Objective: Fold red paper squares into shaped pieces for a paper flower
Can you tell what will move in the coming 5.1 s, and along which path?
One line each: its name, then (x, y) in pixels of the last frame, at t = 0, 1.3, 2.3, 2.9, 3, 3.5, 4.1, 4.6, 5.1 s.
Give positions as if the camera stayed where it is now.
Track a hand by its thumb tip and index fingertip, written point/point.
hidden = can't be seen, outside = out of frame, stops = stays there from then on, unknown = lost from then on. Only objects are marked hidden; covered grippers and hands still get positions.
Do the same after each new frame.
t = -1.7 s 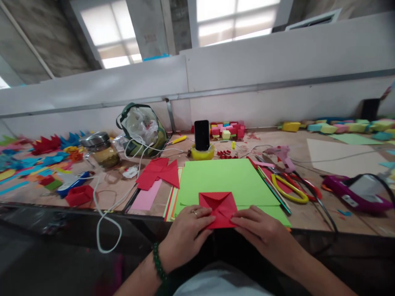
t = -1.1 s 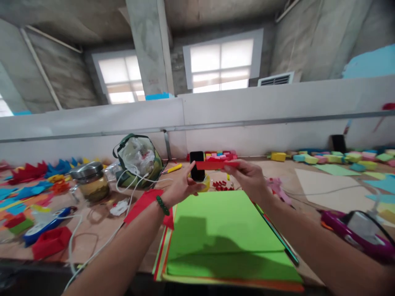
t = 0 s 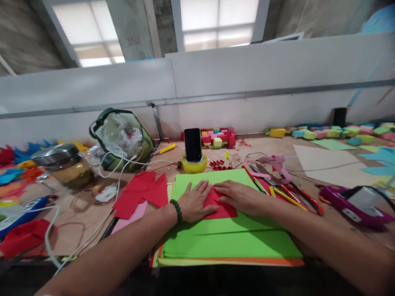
red folded paper square: (218, 206) (217, 170) (210, 166) (210, 165) (210, 166) (210, 170) (209, 174) stops
left hand: (220, 207)/(214, 185) (195, 165)/(196, 153) (210, 176)/(211, 170) (208, 172)/(206, 166) (208, 172)/(200, 158) (206, 171)/(205, 171) (205, 171)/(201, 176) (205, 173)/(202, 174) (202, 171)/(199, 172)
right hand: (216, 197)/(211, 194) (218, 168)/(216, 166) (220, 178)/(212, 168) (216, 169)/(215, 168) (216, 170)/(219, 169) (216, 169)/(215, 166) (215, 174)/(213, 174) (213, 175)/(213, 177) (214, 176)/(212, 173)

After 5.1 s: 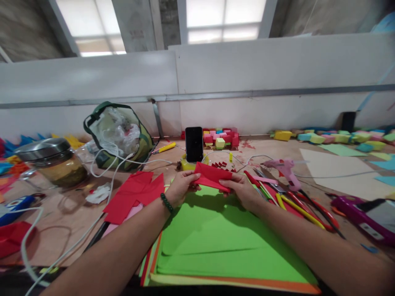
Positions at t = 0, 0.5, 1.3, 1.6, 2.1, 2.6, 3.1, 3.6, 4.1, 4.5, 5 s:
red folded paper square: (212, 178) (208, 178) (227, 198) (225, 197) (222, 208) (222, 214) (224, 215) (227, 214) (226, 216) (228, 217) (223, 217)
left hand: (204, 174)/(200, 176) (195, 161)/(197, 171) (221, 187)/(218, 185) (217, 189)/(223, 184) (222, 196)/(219, 201) (226, 197)/(221, 203) (226, 198)/(222, 204) (232, 200)/(225, 200) (229, 195)/(220, 203) (225, 195)/(220, 205) (225, 196)/(219, 206)
right hand: (218, 181)/(214, 177) (219, 188)/(208, 178) (224, 191)/(220, 189) (226, 193)/(224, 192) (227, 199)/(229, 214) (226, 206)/(225, 204) (225, 205)/(225, 205) (226, 200)/(227, 203) (230, 201)/(227, 209) (231, 202)/(226, 203) (228, 205)/(228, 201)

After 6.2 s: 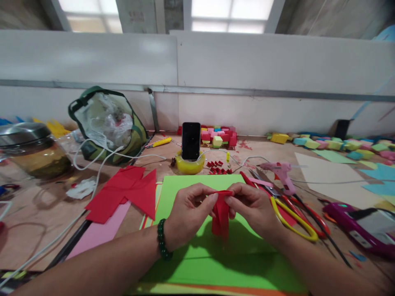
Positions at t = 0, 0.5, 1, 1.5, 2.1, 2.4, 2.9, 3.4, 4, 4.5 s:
red folded paper square: (222, 215) (224, 216) (226, 222) (228, 220) (230, 219) stops
left hand: (222, 196)/(220, 200) (223, 198)/(223, 198) (228, 206)/(216, 206) (229, 205)/(218, 201) (226, 204)/(219, 203) (228, 205)/(217, 204) (224, 204)/(218, 205) (223, 207)/(218, 205) (222, 206)/(219, 205) (221, 203)/(218, 193)
right hand: (224, 198)/(227, 200) (227, 195)/(226, 198) (226, 202)/(225, 207) (225, 197)/(226, 202) (223, 200)/(228, 203) (223, 201)/(226, 204) (223, 201)/(222, 207) (222, 202)/(225, 208) (223, 199)/(224, 205) (224, 196)/(225, 204)

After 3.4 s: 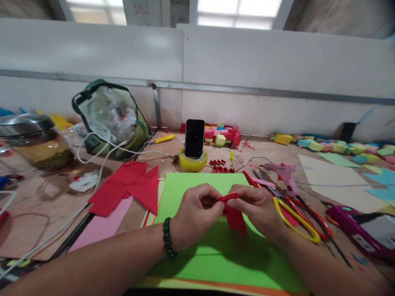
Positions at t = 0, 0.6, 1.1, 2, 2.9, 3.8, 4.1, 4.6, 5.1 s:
left hand: (228, 206)/(223, 203) (227, 205)/(224, 203) (226, 201)/(223, 191) (229, 198)/(217, 184) (228, 197)/(221, 198) (223, 196)/(220, 199) (227, 196)/(224, 193) (229, 199)/(223, 200) (230, 200)/(227, 202)
right hand: (227, 200)/(229, 206) (227, 198)/(228, 204) (229, 195)/(230, 203) (229, 193)/(229, 197) (228, 195)/(232, 212) (221, 198)/(224, 208) (229, 191)/(229, 203) (227, 195)/(227, 198) (227, 192)/(228, 198)

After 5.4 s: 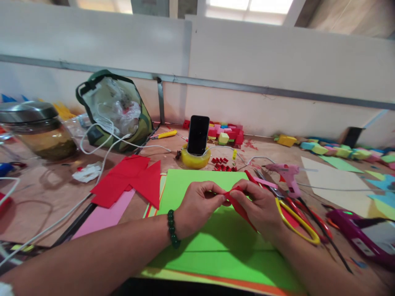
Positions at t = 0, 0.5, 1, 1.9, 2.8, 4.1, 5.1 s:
right hand: (230, 189)/(232, 197) (229, 189)/(233, 195) (230, 192)/(231, 195) (237, 189)/(235, 188) (238, 189)/(234, 187) (230, 189)/(229, 192) (230, 193)/(232, 197)

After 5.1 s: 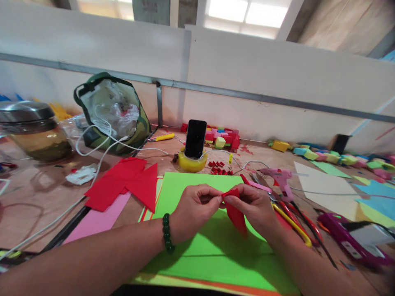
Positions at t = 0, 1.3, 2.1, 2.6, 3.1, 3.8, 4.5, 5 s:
red folded paper square: (235, 212) (228, 214) (223, 204) (224, 197) (229, 181) (210, 188) (224, 202) (225, 204)
left hand: (230, 200)/(228, 201) (228, 209)/(228, 208) (240, 214)/(230, 217) (223, 213)/(222, 219) (235, 219)/(223, 185) (227, 187)/(223, 195) (241, 219)/(225, 223) (242, 226)/(229, 212)
right hand: (225, 197)/(228, 201) (229, 186)/(230, 192) (231, 188)/(230, 193) (237, 184)/(236, 186) (247, 172)/(246, 175) (233, 193)/(233, 204) (234, 197)/(235, 201) (228, 199)/(229, 202)

